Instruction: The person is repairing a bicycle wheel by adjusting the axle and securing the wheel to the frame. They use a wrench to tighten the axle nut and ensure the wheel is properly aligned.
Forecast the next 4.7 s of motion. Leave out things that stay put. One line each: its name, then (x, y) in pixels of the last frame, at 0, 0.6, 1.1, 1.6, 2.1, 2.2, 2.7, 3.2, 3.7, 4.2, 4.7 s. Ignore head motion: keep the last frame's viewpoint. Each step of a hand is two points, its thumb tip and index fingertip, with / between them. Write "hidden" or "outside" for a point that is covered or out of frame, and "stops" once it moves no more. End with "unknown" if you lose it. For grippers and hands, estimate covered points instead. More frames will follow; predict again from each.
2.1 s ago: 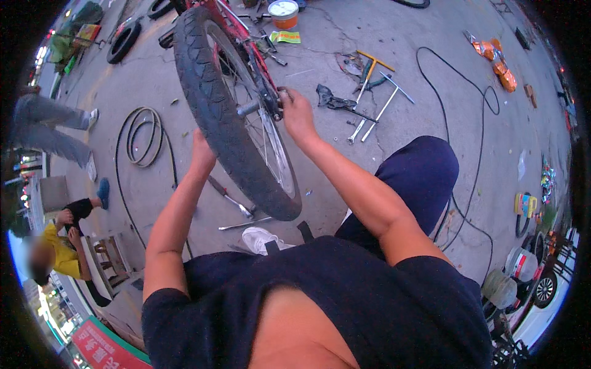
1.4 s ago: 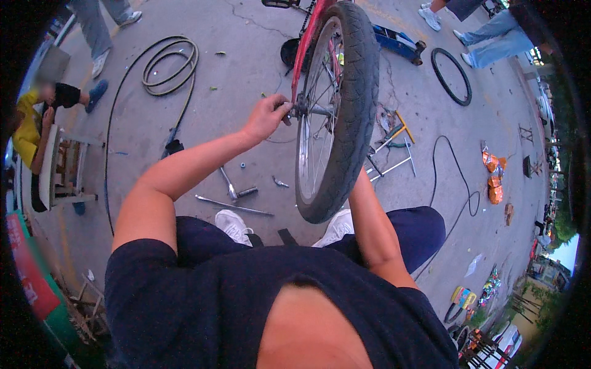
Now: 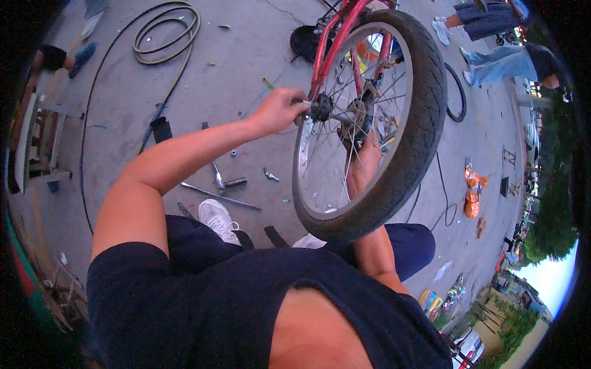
bicycle wheel with black tire: (364, 124) (360, 124) (360, 123) (357, 123) (302, 79) (301, 80) (313, 85) (305, 81) (311, 85) (319, 83) (353, 97)
left hand: (308, 106)/(306, 109) (305, 102)/(302, 104) (307, 101)/(299, 102) (305, 94)/(303, 99) (290, 76)/(305, 90) (293, 75)/(310, 90) (315, 80)/(325, 94) (291, 74)/(307, 90) (301, 86)/(311, 94) (303, 75)/(321, 85) (286, 63)/(319, 75)
right hand: (365, 127)/(359, 120) (359, 130)/(354, 121) (364, 124)/(354, 116) (364, 131)/(356, 118) (344, 106)/(341, 98) (342, 106)/(340, 97) (344, 111)/(352, 97) (342, 107)/(353, 92) (350, 113)/(355, 87) (346, 109)/(355, 90) (355, 109)/(356, 97)

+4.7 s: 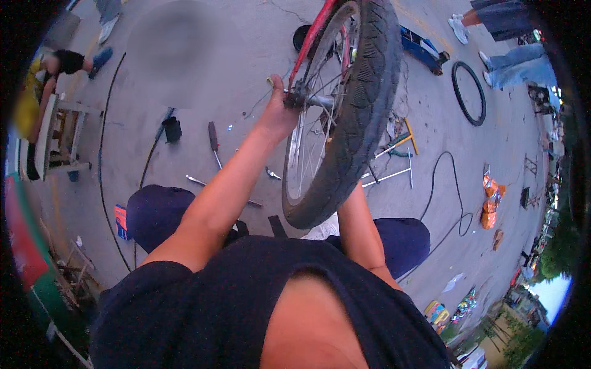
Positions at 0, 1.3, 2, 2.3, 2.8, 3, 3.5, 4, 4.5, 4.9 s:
bicycle wheel with black tire: (340, 106) (350, 112) (343, 109) (343, 108) (347, 112) (342, 113) (301, 91) (289, 93) (336, 107) (358, 111)
left hand: (271, 77)/(308, 86) (284, 71)/(311, 83) (292, 106)/(288, 98) (293, 102)/(294, 99) (292, 97)/(294, 98) (289, 96)/(292, 98) (279, 99)/(287, 98) (274, 92)/(283, 93) (280, 93)/(286, 93) (293, 93)/(298, 75)
right hand: (340, 119)/(342, 106) (403, 99)/(392, 85) (395, 69)/(365, 79) (389, 67)/(363, 78) (420, 67)/(373, 68) (388, 76)/(378, 72) (348, 109)/(372, 64) (345, 111)/(362, 60) (353, 116)/(364, 68) (358, 120)/(374, 72)

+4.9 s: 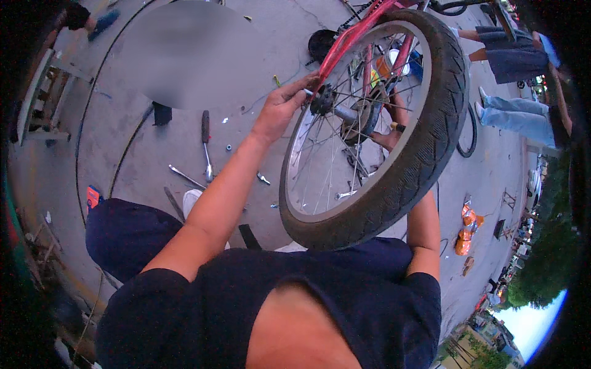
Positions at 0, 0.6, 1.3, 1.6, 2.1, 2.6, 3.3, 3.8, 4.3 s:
bicycle wheel with black tire: (369, 127) (369, 124) (305, 88) (303, 91) (336, 106) (368, 123) (376, 128) (378, 130) (360, 121)
left hand: (307, 95)/(316, 77) (303, 92)/(312, 76) (290, 93)/(304, 89) (295, 92)/(311, 92) (300, 87)/(320, 92) (302, 90)/(324, 95) (306, 88)/(329, 92) (303, 88)/(318, 92) (301, 86)/(302, 89)
right hand: (366, 136)/(390, 91) (365, 130)/(386, 87) (357, 123)/(385, 78) (356, 126)/(382, 80) (361, 127)/(386, 82) (376, 131)/(385, 102) (375, 142)/(378, 128) (375, 142)/(380, 126) (367, 140)/(372, 124)

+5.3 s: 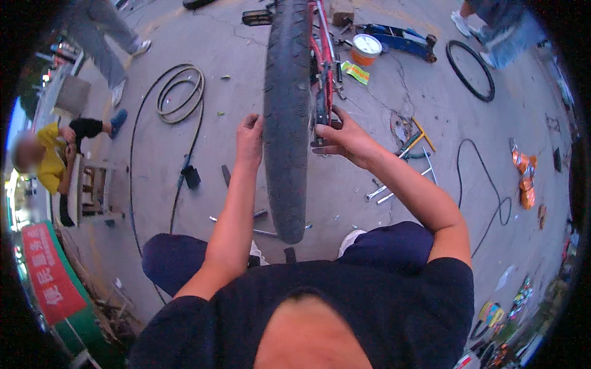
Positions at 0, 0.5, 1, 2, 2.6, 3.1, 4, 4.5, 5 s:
bicycle wheel with black tire: (288, 120) (324, 116) (337, 117) (366, 127) (346, 123) (312, 120) (317, 120) (302, 115) (309, 117)
black bicycle chain: (289, 44) (289, 44) (289, 44) (300, 44) (299, 42) (289, 51) (258, 80) (217, 62) (227, 77)
left hand: (261, 114)/(266, 116) (260, 74)/(267, 77) (290, 67)/(288, 63) (298, 70)/(296, 64) (296, 66)/(296, 55) (289, 64)/(292, 62) (249, 108)/(255, 98) (203, 110)/(214, 99) (221, 118)/(231, 110)
right hand: (317, 126)/(324, 110) (327, 128)/(325, 120) (329, 132)/(335, 122) (345, 144)/(360, 133) (329, 139)/(342, 122) (318, 138)/(330, 112) (323, 135)/(331, 110) (316, 128)/(322, 108) (318, 130)/(323, 109)

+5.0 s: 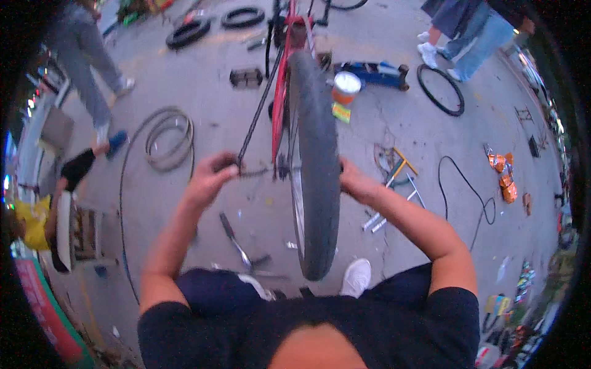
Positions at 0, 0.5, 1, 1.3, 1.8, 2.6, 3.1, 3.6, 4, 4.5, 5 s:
bicycle wheel with black tire: (311, 166) (330, 161) (331, 162) (328, 163) (327, 165) (339, 160) (336, 160) (338, 156) (334, 161) (287, 163) (263, 164)
black bicycle chain: (249, 134) (271, 150) (278, 151) (279, 151) (278, 149) (286, 143) (285, 142) (282, 125) stops
left hand: (235, 172)/(240, 164) (279, 201)/(278, 176) (289, 199)/(290, 179) (288, 200)/(290, 181) (283, 195)/(284, 185) (270, 157)/(275, 152) (279, 170)/(287, 175) (285, 170)/(292, 170) (270, 152)/(278, 161) (271, 147)/(276, 153) (257, 157)/(262, 159)
right hand: (323, 178)/(322, 157) (331, 169)/(328, 157) (332, 168)/(325, 161) (329, 170)/(323, 161) (328, 168)/(323, 160) (339, 165)/(335, 157) (332, 163)/(330, 156) (333, 166)/(334, 159) (331, 168)/(324, 163) (336, 167)/(328, 154) (326, 162)/(325, 157)

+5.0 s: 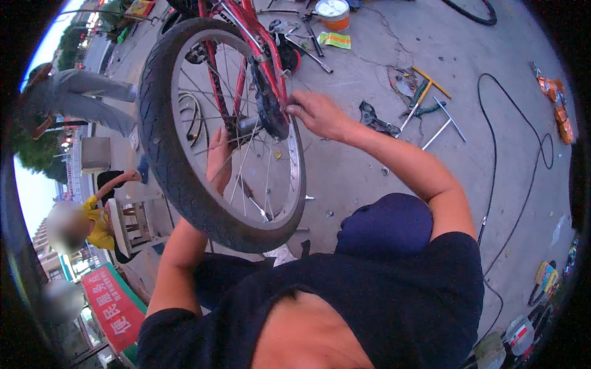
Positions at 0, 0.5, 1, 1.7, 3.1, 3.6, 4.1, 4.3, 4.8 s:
bicycle wheel with black tire: (226, 132) (210, 142) (211, 144) (213, 151) (210, 150) (223, 140) (223, 139) (227, 138) (233, 138)
small metal bolt: hidden hidden hidden (410, 132) (407, 109) (260, 58) (256, 59) (252, 60) (257, 60)
left hand: (224, 126)/(236, 124) (221, 135)/(228, 129) (215, 145)/(220, 139) (213, 147)/(215, 139) (213, 140)/(223, 135) (221, 134)/(231, 132) (222, 133)/(232, 133) (222, 134)/(232, 135) (225, 131)/(235, 127)
right hand: (291, 109)/(291, 104) (303, 131)/(305, 124) (410, 129)/(412, 127) (414, 137)/(413, 130) (411, 108)/(408, 105) (269, 55)/(265, 50) (261, 58)/(262, 51) (261, 60)/(260, 54) (261, 58)/(261, 57)

